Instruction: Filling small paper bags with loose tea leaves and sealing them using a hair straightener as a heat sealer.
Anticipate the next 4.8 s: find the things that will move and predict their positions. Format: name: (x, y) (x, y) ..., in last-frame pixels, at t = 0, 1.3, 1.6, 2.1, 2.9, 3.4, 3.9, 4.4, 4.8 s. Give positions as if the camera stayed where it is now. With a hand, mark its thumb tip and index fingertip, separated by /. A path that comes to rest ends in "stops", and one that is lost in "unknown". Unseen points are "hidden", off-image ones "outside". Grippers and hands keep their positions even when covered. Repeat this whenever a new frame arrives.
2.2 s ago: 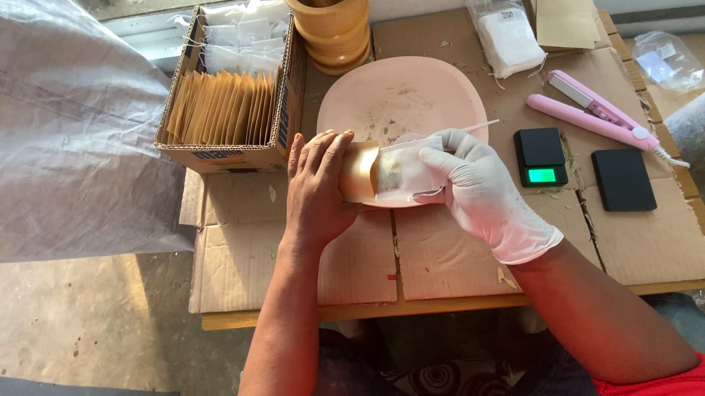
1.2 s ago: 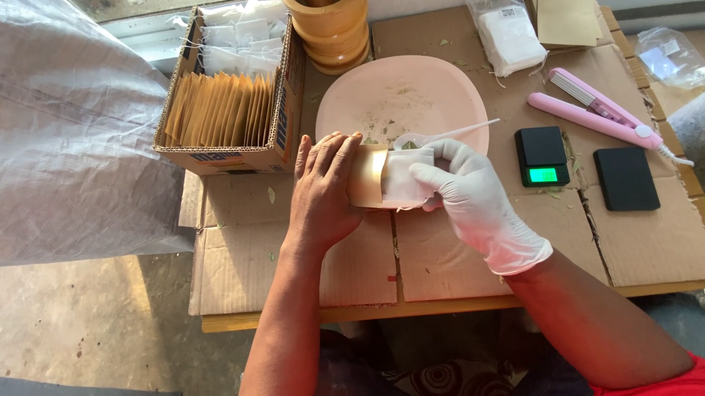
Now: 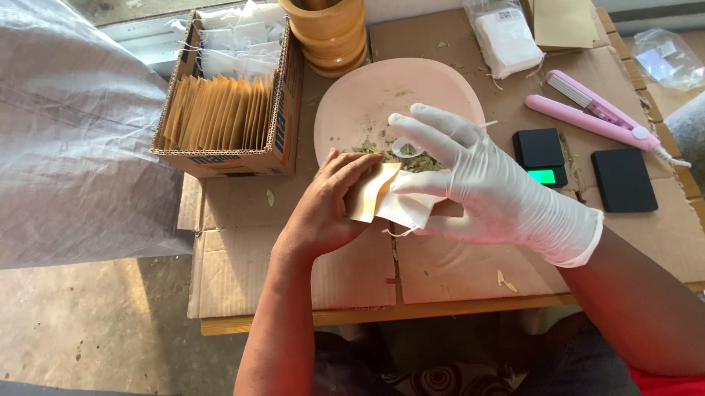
brown paper pouch: (367, 191) (372, 165) (351, 186) (350, 185) (391, 123) (384, 127) stops
left hand: (394, 220)/(383, 157) (305, 168)/(311, 123) (326, 168)/(313, 133) (325, 168)/(325, 136) (353, 103)/(378, 84) (346, 110)/(369, 90) (343, 109)/(365, 90) (332, 113)/(355, 94) (338, 113)/(359, 95)
right hand: (407, 203)/(399, 193) (401, 174)/(403, 113) (373, 209)/(376, 142) (372, 208)/(363, 169) (419, 158)/(406, 141) (403, 140)/(391, 122) (423, 148)/(413, 144) (407, 147)/(403, 140) (418, 130)/(411, 127)

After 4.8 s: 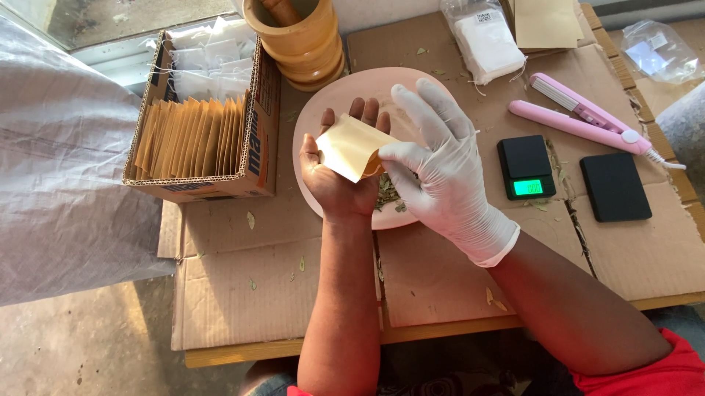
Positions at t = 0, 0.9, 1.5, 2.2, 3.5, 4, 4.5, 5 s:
brown paper pouch: (354, 147) (352, 147) (351, 147) (351, 148) (390, 111) (389, 119) (381, 120) (374, 117)
left hand: (311, 134)/(330, 115) (308, 136)/(328, 119) (307, 137)/(326, 119) (306, 137)/(325, 121) (371, 132)/(339, 99) (380, 140)/(360, 114) (374, 139)/(355, 120) (367, 140)/(349, 118)
right hand: (389, 153)/(381, 151) (404, 164)/(371, 164) (397, 176)/(366, 173) (394, 172)/(366, 168) (431, 109)/(433, 103) (416, 127)/(424, 103) (416, 138)/(418, 110) (430, 120)/(428, 107)

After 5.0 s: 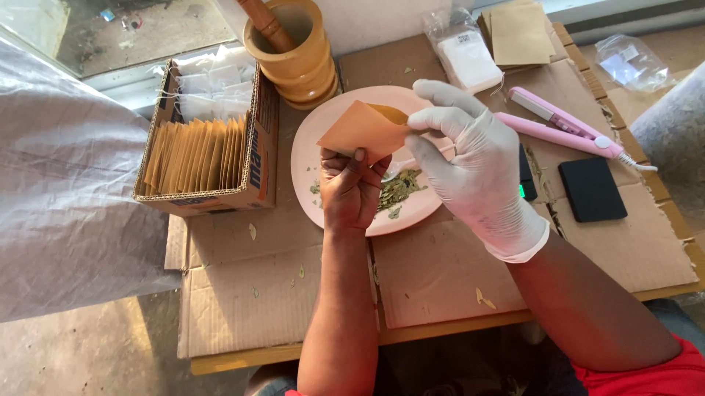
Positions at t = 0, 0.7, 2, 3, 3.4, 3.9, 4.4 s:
brown paper pouch: (365, 132) (373, 140) (361, 157) (375, 161) (407, 222) (411, 226) (435, 232)
left hand: (360, 153)/(343, 133) (367, 159)/(348, 126) (307, 154)/(341, 138) (313, 144)/(312, 127) (412, 201)/(407, 203) (395, 201)/(398, 207) (418, 207)/(425, 207)
right hand: (413, 133)/(410, 121) (425, 133)/(416, 127) (382, 167)/(362, 154) (407, 156)/(397, 145) (415, 192)/(407, 144) (550, 134)/(569, 131) (542, 139)/(562, 121)

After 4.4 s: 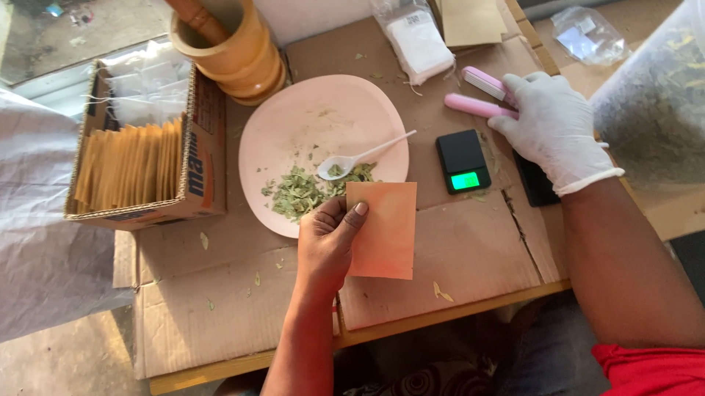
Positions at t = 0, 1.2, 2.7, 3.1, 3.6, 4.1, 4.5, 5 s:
pink hair straightener: (507, 105) (438, 197) stops
left hand: (362, 206)/(372, 205) (376, 213)/(383, 199) (377, 214)/(382, 212) (376, 214)/(382, 208) (375, 214)/(381, 211) (376, 214)/(382, 213) (374, 214)/(378, 218) (375, 214)/(381, 211)
right hand: (492, 122)/(511, 101) (429, 215)/(409, 182) (425, 209)/(408, 181) stops

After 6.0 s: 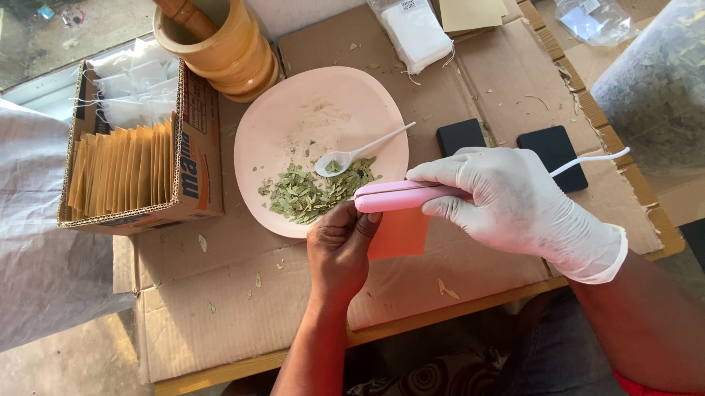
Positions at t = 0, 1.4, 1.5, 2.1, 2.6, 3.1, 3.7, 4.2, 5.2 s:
pink hair straightener: (439, 194) (437, 195) (437, 196) (437, 194) (443, 184) stops
left hand: (375, 211)/(379, 217) (371, 215)/(367, 191) (373, 215)/(370, 193) (373, 210)/(371, 191) (388, 215)/(391, 208) (389, 215)/(389, 216) (390, 215)/(391, 214) (390, 215)/(389, 218) (391, 216)/(386, 227)
right hand: (427, 206)/(409, 175) (418, 215)/(401, 175) (418, 218)/(396, 175) (411, 203)/(423, 196) (420, 194)/(423, 185) (419, 194)/(420, 182) (421, 194)/(419, 177) (420, 192)/(426, 187) (422, 193)/(420, 175)

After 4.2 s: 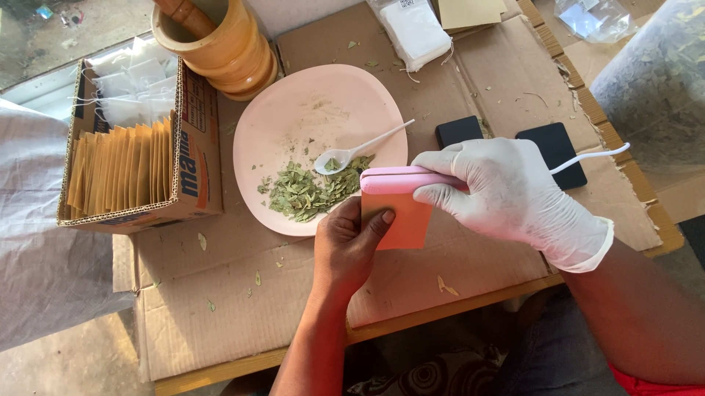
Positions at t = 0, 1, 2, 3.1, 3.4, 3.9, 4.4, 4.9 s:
right hand: (419, 189)/(424, 184) (420, 190)/(419, 172) (419, 187)/(434, 185) (421, 188)/(425, 179) (420, 189)/(428, 180) (420, 190)/(417, 166) (421, 190)/(415, 163) (421, 189)/(424, 178)

